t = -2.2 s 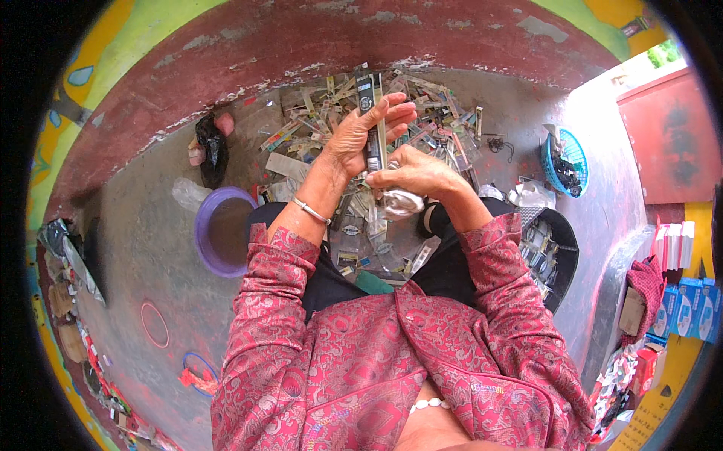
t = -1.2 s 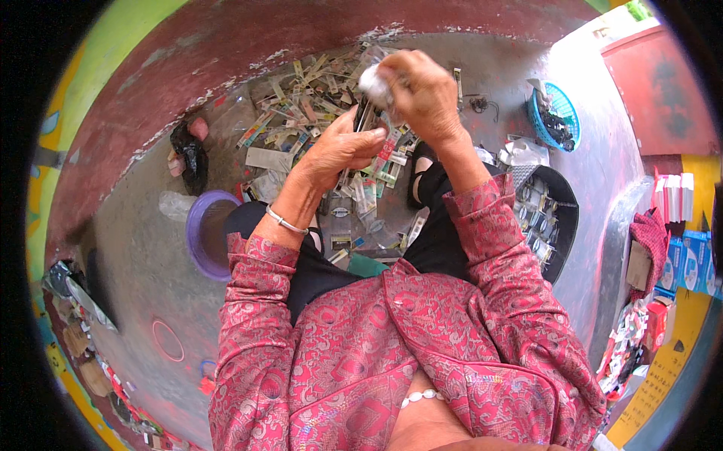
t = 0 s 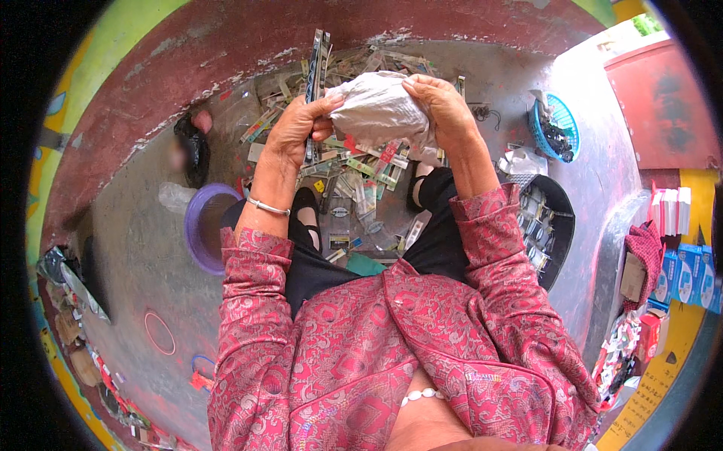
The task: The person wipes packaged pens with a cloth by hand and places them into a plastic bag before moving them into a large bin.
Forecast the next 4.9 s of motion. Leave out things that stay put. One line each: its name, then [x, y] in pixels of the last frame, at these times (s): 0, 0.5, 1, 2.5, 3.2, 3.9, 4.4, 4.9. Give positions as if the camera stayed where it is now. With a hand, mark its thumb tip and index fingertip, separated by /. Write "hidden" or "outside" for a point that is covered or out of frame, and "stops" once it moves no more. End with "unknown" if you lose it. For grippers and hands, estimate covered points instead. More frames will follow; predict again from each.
bundle of packaged pens: [315, 92] [331, 101] [339, 129] [388, 121] [368, 111] [365, 105] [375, 114] [384, 128]
white cloth: [380, 110] [404, 106] [382, 77] [422, 128] [375, 97] [423, 105] [403, 132] [378, 100]
left hand: [338, 94]/[332, 99] [338, 86]/[361, 89] [362, 133]/[356, 141] [377, 119]/[394, 129] [378, 130]/[382, 119] [361, 141]/[372, 125] [370, 143]/[378, 134] [373, 157]/[382, 152]
right hand: [403, 82]/[402, 88] [426, 68]/[409, 64] [383, 110]/[355, 85] [397, 82]/[401, 93] [374, 101]/[372, 91] [437, 59]/[434, 58] [389, 84]/[391, 80] [401, 65]/[388, 78]

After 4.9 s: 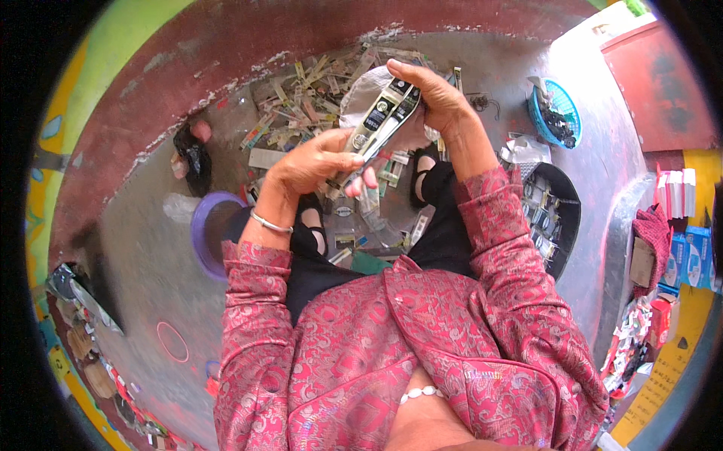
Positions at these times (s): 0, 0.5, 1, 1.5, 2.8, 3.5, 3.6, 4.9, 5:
bundle of packaged pens: [378, 127] [370, 128] [362, 65] [333, 67] [367, 107] [372, 117] [372, 117] [351, 125] [355, 125]
white cloth: [371, 99] [391, 106] [416, 80] [379, 99] [422, 100] [405, 119] [405, 119] [387, 89] [370, 84]
left hand: [368, 158]/[378, 151] [359, 139]/[379, 133] [310, 108]/[355, 83] [346, 76]/[365, 69] [363, 125]/[378, 126] [371, 117]/[390, 125] [374, 120]/[389, 126] [372, 125]/[371, 124] [377, 129]/[375, 126]
right hand: [391, 63]/[380, 76] [393, 82]/[391, 76] [423, 50]/[423, 48] [376, 93]/[378, 88] [432, 47]/[436, 48] [379, 90]/[380, 86] [378, 91]/[379, 87] [357, 102]/[358, 88] [353, 93]/[357, 80]

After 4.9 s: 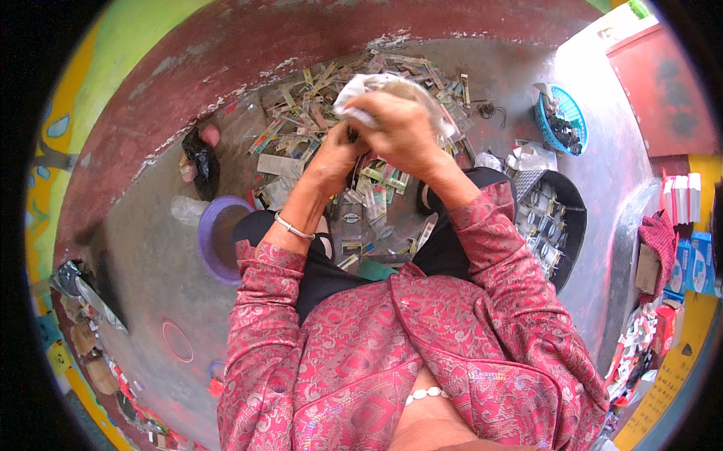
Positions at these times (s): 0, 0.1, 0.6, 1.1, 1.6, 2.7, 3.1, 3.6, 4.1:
bundle of packaged pens: [356, 135] [359, 135] [366, 133] [376, 142] [388, 139] [379, 136] [357, 128] [351, 122] [317, 120]
white cloth: [390, 99] [374, 95] [445, 96] [420, 120] [407, 113] [413, 78] [386, 94] [398, 95] [451, 75]
left hand: [376, 135]/[375, 134] [381, 139]/[379, 136] [370, 132]/[378, 133] [385, 149]/[393, 136] [392, 144]/[403, 141] [388, 144]/[397, 152] [349, 137]/[342, 130] [341, 132]/[339, 129] [340, 107]/[344, 106]
right hand: [360, 113]/[362, 99] [357, 103]/[360, 91] [481, 53]/[468, 54] [407, 67]/[400, 80] [389, 98]/[385, 85] [405, 70]/[410, 64] [375, 110]/[378, 98] [370, 104]/[376, 94] [477, 48]/[469, 49]

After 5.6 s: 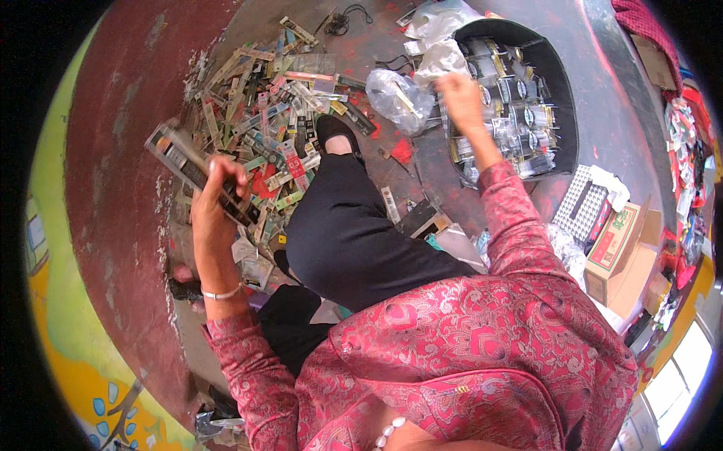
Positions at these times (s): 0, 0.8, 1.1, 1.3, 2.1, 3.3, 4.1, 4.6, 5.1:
bundle of packaged pens: [201, 173] [312, 112] [339, 110] [327, 108] [321, 91] [330, 97] [341, 102] [297, 94] [353, 58]
clear plastic bag: [399, 99] [381, 107] [380, 120] [378, 118] [374, 107] [370, 107] [380, 114] [361, 92] [396, 96]
left hand: [218, 163]/[231, 172] [329, 124]/[335, 118] [341, 129]/[348, 123] [334, 129]/[342, 119] [331, 111]/[341, 100] [317, 114]/[321, 99] [323, 117]/[333, 103] [306, 90]/[328, 95] [309, 96]/[334, 112]
right hand: [442, 82]/[441, 83] [358, 121]/[353, 115] [354, 142]/[350, 136] [363, 148]/[360, 135] [397, 133]/[397, 127] [405, 130]/[399, 120] [421, 162]/[415, 160] [385, 97]/[377, 89] [342, 44]/[336, 63]

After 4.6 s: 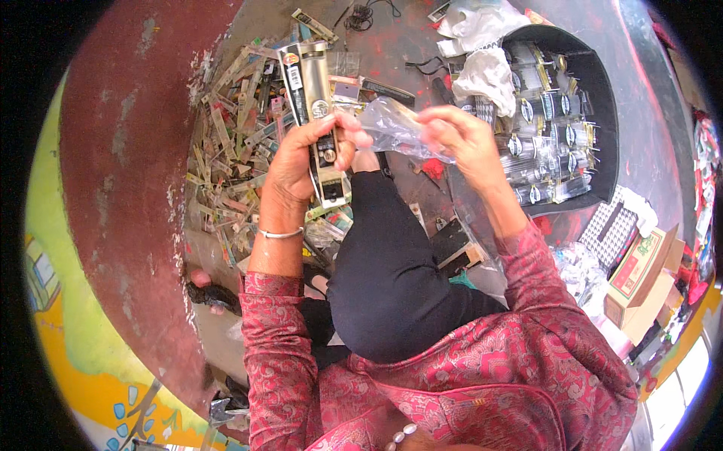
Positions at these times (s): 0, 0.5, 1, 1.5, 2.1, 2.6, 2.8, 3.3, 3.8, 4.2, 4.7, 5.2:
bundle of packaged pens: [317, 122] [391, 81] [514, 88] [402, 114] [401, 100] [383, 122] [397, 119] [400, 121] [402, 121] [404, 125] [417, 131] [427, 132]
clear plastic bag: [401, 129] [446, 137] [420, 136] [424, 131] [414, 139] [414, 125] [409, 124] [409, 126] [412, 127] [412, 128] [419, 133] [420, 132]
left hand: [328, 117]/[357, 121] [332, 121]/[362, 136] [379, 137]/[370, 128] [369, 120]/[382, 95] [359, 131]/[375, 97] [360, 128]/[376, 97] [359, 125]/[372, 92] [356, 130]/[372, 96] [358, 130]/[378, 99] [349, 136]/[376, 110] [387, 109]/[411, 84] [264, 216]/[272, 197]
right hand: [427, 126]/[416, 111] [377, 62]/[368, 87] [509, 60]/[487, 82] [370, 116]/[373, 110] [391, 90]/[391, 96] [372, 123]/[377, 116] [399, 127]/[399, 118] [407, 128]/[409, 126] [403, 130]/[411, 121] [399, 137]/[415, 130] [415, 165]/[434, 166] [424, 151]/[438, 149]

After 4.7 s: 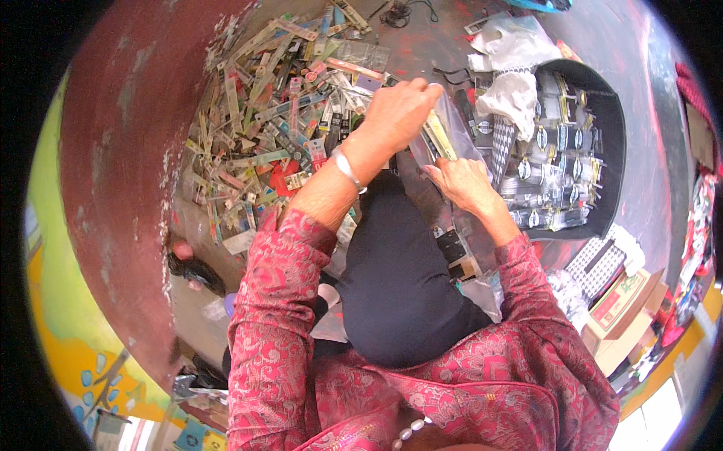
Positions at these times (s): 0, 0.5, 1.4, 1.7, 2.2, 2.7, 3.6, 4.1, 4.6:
clear plastic bag: [441, 141] [437, 138] [433, 111] stops
pen in red package: [317, 153] [317, 153] [317, 153] [317, 153] [317, 153] [321, 167] [301, 149] [240, 172] [194, 262]
left hand: [412, 111]/[442, 91] [274, 198]/[284, 179] [341, 326]/[338, 322] [338, 336]/[336, 329] [316, 328]/[314, 319] [302, 312]/[295, 278] [309, 309]/[304, 279] [257, 285]/[250, 269] [160, 267]/[162, 238]
right hand: [427, 170]/[445, 175] [436, 158]/[449, 159] [468, 56]/[487, 76] [189, 187]/[203, 159] [321, 166]/[320, 162] [323, 170]/[321, 166] [314, 153]/[315, 146] [254, 190]/[258, 172] [200, 283]/[205, 272]

